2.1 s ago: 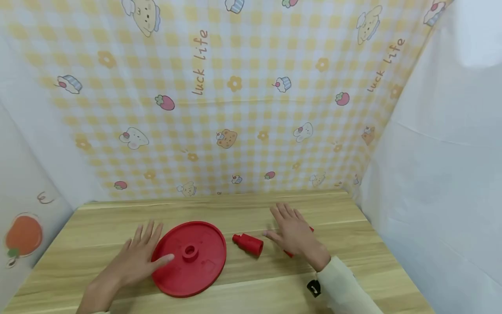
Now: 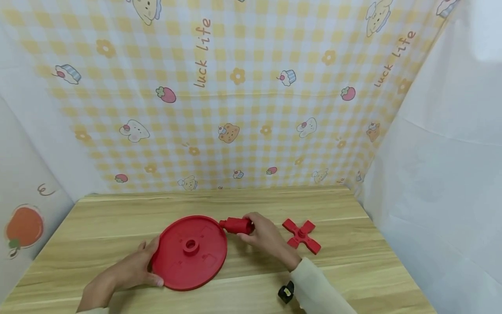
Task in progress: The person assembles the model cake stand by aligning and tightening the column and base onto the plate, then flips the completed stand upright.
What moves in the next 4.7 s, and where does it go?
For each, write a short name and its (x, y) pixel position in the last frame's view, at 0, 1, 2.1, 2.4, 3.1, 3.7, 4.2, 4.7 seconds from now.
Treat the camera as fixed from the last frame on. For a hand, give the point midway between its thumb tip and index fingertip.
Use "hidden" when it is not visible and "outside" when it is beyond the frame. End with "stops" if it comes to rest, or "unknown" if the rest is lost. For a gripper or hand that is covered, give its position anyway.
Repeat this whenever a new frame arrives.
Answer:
red cylindrical column: (237, 226) (203, 228) (189, 234) stops
right hand: (237, 230) (195, 230) (185, 240) (184, 232) (180, 236) (183, 233) stops

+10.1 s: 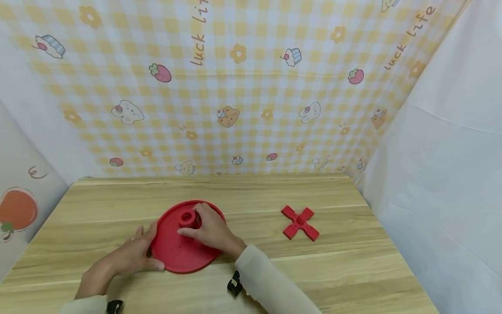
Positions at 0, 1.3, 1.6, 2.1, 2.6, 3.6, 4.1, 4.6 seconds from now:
right hand: (180, 226) (178, 225) (177, 225) (178, 224) (182, 226) (218, 204) (255, 197) (286, 197)

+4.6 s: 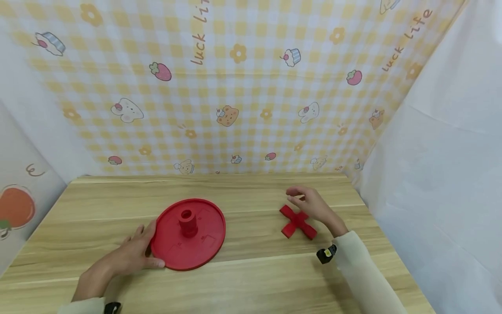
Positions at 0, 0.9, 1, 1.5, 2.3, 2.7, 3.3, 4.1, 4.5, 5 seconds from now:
red cross-shaped base: (298, 222) (298, 222) (299, 222) (299, 223) (290, 209) (284, 204) (272, 203) (254, 201) (247, 200) (241, 200)
right hand: (284, 196) (310, 214) (309, 213) (305, 216) (302, 209) (296, 201) (284, 196) (260, 188) (250, 185) (235, 185)

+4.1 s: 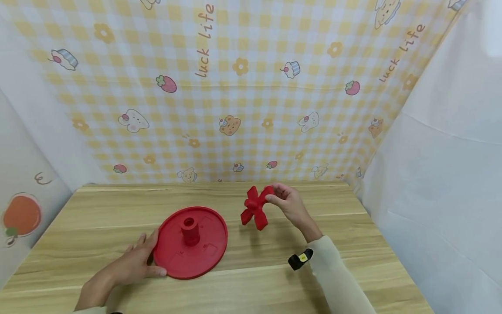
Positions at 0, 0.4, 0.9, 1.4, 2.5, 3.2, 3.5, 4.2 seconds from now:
red cross-shaped base: (256, 207) (249, 206) (243, 205) (227, 207) (173, 217) (175, 219) (187, 219) (188, 218)
right hand: (262, 194) (252, 192) (237, 192) (215, 194) (156, 222) (162, 221) (184, 207) (202, 215)

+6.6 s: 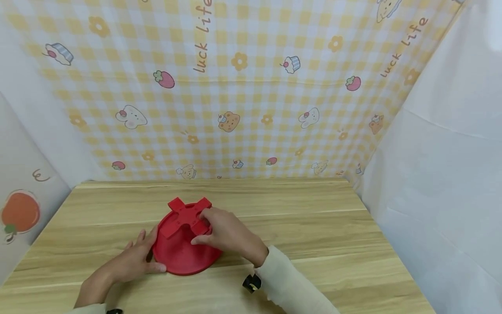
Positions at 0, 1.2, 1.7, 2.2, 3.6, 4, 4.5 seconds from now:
right hand: (191, 236) (204, 214) (203, 228) (199, 235) (201, 210) (196, 213) (196, 215)

